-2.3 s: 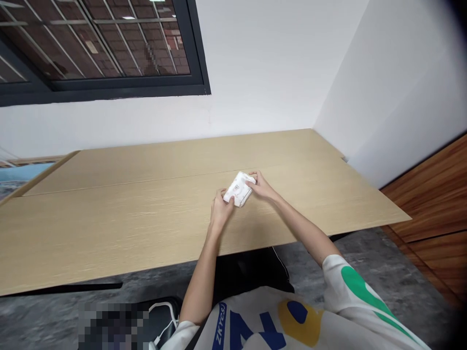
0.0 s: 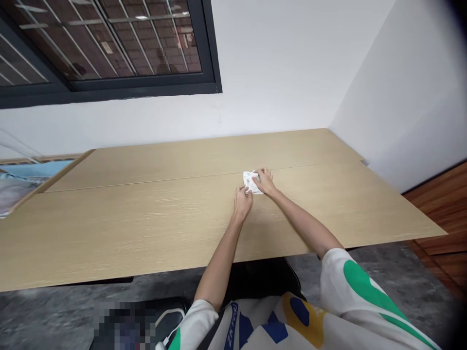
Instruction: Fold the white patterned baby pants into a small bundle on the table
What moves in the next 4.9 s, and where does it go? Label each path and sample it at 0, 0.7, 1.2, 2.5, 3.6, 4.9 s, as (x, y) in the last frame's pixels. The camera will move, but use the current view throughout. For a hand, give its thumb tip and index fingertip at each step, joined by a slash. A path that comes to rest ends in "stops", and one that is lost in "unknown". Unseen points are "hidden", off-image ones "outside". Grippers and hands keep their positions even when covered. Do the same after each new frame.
white patterned baby pants: (252, 183) (371, 282) (364, 269) (256, 211) (245, 189) (231, 197)
left hand: (249, 191)/(250, 187) (389, 336)/(382, 289) (364, 281)/(367, 271) (220, 179)/(222, 180) (228, 164)/(228, 163) (224, 223)/(228, 234)
right hand: (253, 178)/(253, 173) (370, 249)/(370, 249) (373, 267)/(382, 245) (281, 176)/(279, 175) (257, 161)/(256, 161) (231, 158)/(231, 155)

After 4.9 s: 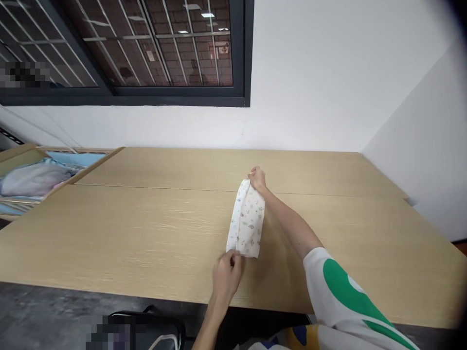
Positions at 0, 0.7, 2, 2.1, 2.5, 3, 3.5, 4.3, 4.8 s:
white patterned baby pants: (247, 220) (245, 216) (245, 216) (245, 216) (253, 237) (259, 249) (257, 229) (261, 208) (261, 208)
left hand: (238, 252)/(240, 267) (252, 271)/(246, 255) (251, 261)/(246, 250) (247, 259)/(244, 249) (245, 279)/(247, 286) (219, 294)/(232, 291) (260, 266)/(255, 247) (270, 238)/(261, 224) (271, 239)/(265, 222)
right hand: (251, 175)/(251, 172) (228, 254)/(213, 240) (248, 200)/(241, 196) (248, 211)/(243, 209) (259, 311)/(251, 285) (273, 293)/(258, 291) (257, 209)/(253, 209) (248, 230)/(238, 221) (254, 207)/(247, 196)

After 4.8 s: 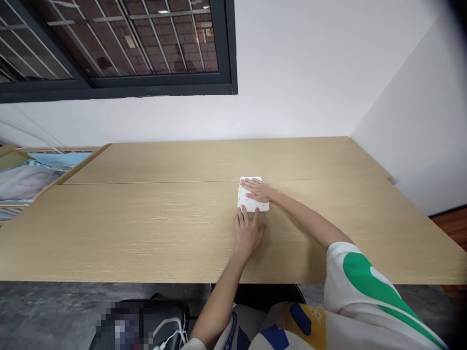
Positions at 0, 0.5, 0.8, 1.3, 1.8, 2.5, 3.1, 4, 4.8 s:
white patterned baby pants: (252, 195) (249, 201) (257, 239) (262, 244) (259, 233) (254, 189) (253, 188) (255, 181) (247, 181)
left hand: (263, 223)/(257, 208) (253, 234)/(251, 220) (252, 284)/(256, 262) (249, 266)/(252, 257) (268, 259)/(262, 237) (260, 203)/(255, 193) (257, 199)/(249, 184) (247, 189)/(245, 182) (256, 204)/(251, 193)
right hand: (246, 195)/(240, 185) (255, 216)/(251, 210) (272, 285)/(261, 255) (278, 256)/(269, 247) (270, 225)/(267, 219) (264, 184)/(263, 178) (260, 193)/(257, 182) (261, 176)/(261, 168) (237, 188)/(231, 183)

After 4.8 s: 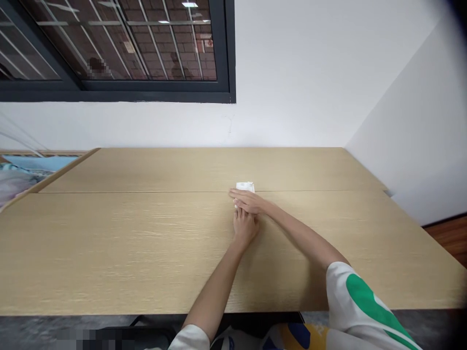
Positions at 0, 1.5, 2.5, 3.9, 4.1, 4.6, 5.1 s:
white patterned baby pants: (245, 193) (260, 206) outside (271, 263) (262, 248) (253, 220) (254, 216)
left hand: (254, 217)/(249, 204) (253, 207)/(254, 207) outside (233, 199)/(235, 197) (228, 194)/(230, 193) (230, 184)/(231, 185) (266, 204)/(262, 205)
right hand: (235, 200)/(228, 194) (263, 199)/(262, 196) unknown

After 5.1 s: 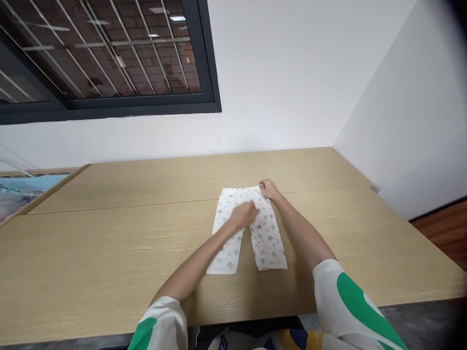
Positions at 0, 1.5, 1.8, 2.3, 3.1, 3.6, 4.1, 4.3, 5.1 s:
white patterned baby pants: (247, 222) (223, 234) (223, 230) (223, 230) (223, 230) (229, 239) (240, 277) (239, 261) (239, 222)
left hand: (256, 210)/(252, 211) (208, 271)/(210, 279) (231, 285)/(226, 263) (240, 293)/(234, 270) (245, 290)/(241, 268) (237, 300)/(237, 281) (236, 326)/(246, 320) (225, 290)/(222, 285) (251, 256)/(243, 239)
right hand: (261, 185)/(259, 185) (213, 191)/(215, 187) (196, 236)/(189, 224) (217, 247)/(207, 236) (226, 197)/(220, 189) (248, 295)/(240, 271) (271, 321)/(254, 315) (255, 257)/(249, 253) (227, 241)/(218, 227)

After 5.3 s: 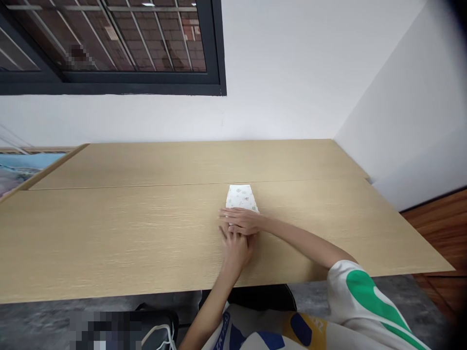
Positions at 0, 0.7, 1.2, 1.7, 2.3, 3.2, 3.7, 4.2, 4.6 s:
white patterned baby pants: (242, 204) (242, 204) (242, 199) (240, 191) (238, 191) (241, 191) (236, 187) (232, 184) (232, 184)
left hand: (251, 235)/(243, 221) (242, 232)/(242, 220) (232, 210)/(235, 211) (229, 195)/(228, 194) (245, 202)/(243, 186) (235, 201)/(236, 189) (232, 195)/(228, 188) (243, 206)/(237, 193) (244, 204)/(236, 194)
right hand: (230, 231)/(217, 221) (238, 194)/(232, 184) (252, 215)/(248, 209) (249, 184)/(249, 184) (239, 194)/(236, 184) (252, 195)/(244, 186) (239, 177)/(242, 168) (221, 192)/(215, 187) (229, 191)/(222, 187)

